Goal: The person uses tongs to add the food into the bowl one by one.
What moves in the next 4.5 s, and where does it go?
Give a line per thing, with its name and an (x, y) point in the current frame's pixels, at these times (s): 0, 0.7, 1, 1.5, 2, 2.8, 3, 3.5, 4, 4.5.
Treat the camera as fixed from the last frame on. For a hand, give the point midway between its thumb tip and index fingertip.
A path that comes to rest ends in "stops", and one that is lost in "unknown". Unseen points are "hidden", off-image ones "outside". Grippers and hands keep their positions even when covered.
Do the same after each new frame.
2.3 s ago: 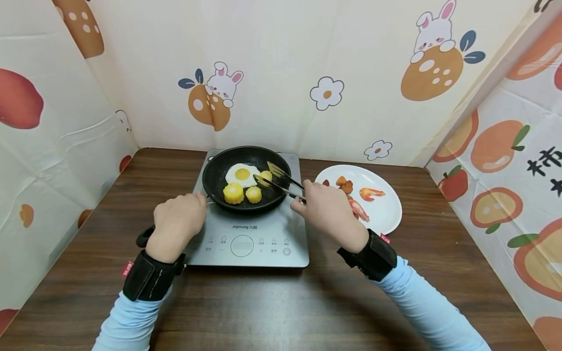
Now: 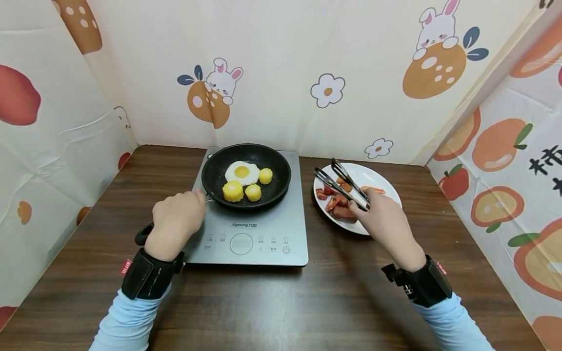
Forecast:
metal tongs: (343, 185) (365, 197) (364, 196) (363, 192) (365, 188) (341, 177) (326, 176) (300, 161) (285, 158) (286, 161)
brown chicken drumstick: (346, 186) (346, 186) (346, 186) (347, 187) (346, 183) (316, 170) (299, 170) (275, 153) (264, 152) (266, 154)
right hand: (359, 204) (378, 216) (376, 214) (376, 212) (378, 208) (354, 198) (341, 197) (316, 178) (299, 171) (301, 172)

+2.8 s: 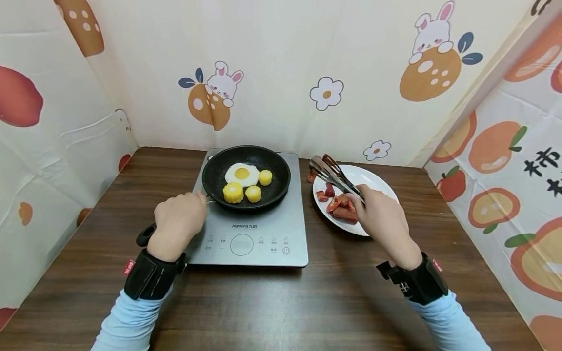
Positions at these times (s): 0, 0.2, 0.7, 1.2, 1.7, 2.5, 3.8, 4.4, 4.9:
metal tongs: (340, 178) (325, 177) (300, 162) (285, 160) (286, 162) (283, 169) (284, 171) (285, 172) (288, 174)
brown chicken drumstick: (316, 171) (299, 170) (276, 154) (264, 153) (266, 156) (264, 165) stops
right hand: (353, 199) (340, 198) (316, 179) (298, 172) (301, 174) (298, 182) (299, 186) (300, 186) (304, 189)

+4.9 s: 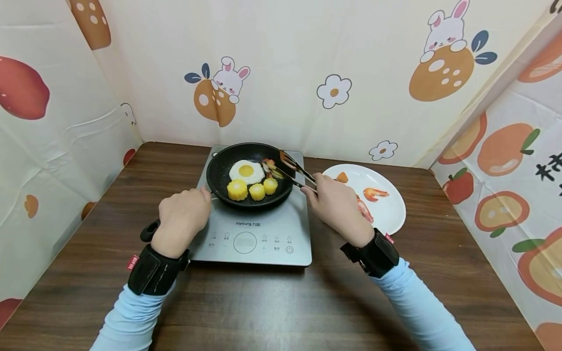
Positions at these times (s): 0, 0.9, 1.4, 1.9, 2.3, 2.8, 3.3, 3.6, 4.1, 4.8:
metal tongs: (293, 173) (331, 184) (372, 194) (391, 200) (393, 200) (390, 194) (393, 192) (396, 190) (396, 191) (388, 186)
right hand: (309, 188) (346, 201) (385, 207) (405, 213) (408, 212) (405, 208) (405, 205) (408, 204) (407, 205) (400, 201)

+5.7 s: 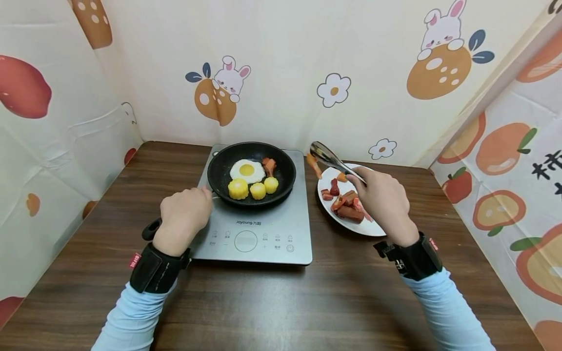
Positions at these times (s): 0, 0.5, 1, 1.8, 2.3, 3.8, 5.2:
metal tongs: (337, 163) (297, 156) (267, 163) (271, 162) (275, 162) (299, 168) (357, 171)
orange shrimp: (314, 166) (280, 160) (253, 171) stops
right hand: (349, 176) (309, 170) (280, 173) (282, 171) (288, 177) (309, 178) (369, 184)

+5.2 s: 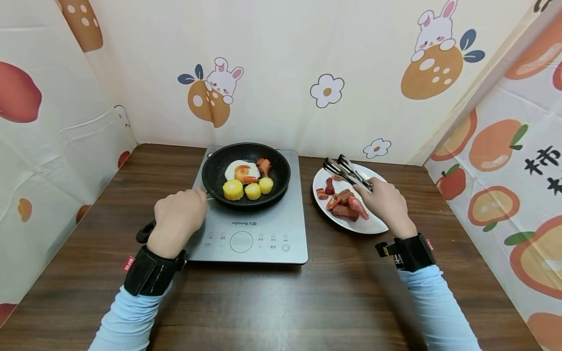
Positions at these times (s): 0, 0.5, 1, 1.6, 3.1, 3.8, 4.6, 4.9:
metal tongs: (350, 174) (354, 179) (355, 179) (351, 176) (286, 171) (292, 171) (305, 175) (329, 178)
small orange-brown nugget: (338, 176) (338, 176) (340, 173) (334, 169) (273, 173) stops
right hand: (362, 187) (365, 196) (365, 192) (362, 190) (303, 184) (307, 184) (318, 191) (341, 195)

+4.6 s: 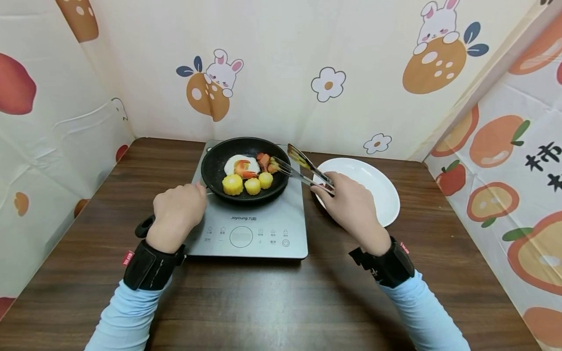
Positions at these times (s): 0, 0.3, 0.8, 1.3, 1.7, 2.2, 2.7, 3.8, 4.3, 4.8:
metal tongs: (306, 171) (329, 174) (365, 193) (379, 206) (381, 210) (379, 210) (381, 208) (367, 193) (329, 175) (274, 158)
pink shrimp: (358, 203) (358, 203) (358, 203) (358, 203) (358, 203) (360, 205) (357, 204) (338, 187) (298, 169) (247, 159)
right hand: (319, 187) (342, 191) (377, 204) (391, 222) (391, 225) (393, 228) (397, 229) (382, 213) (343, 193) (290, 173)

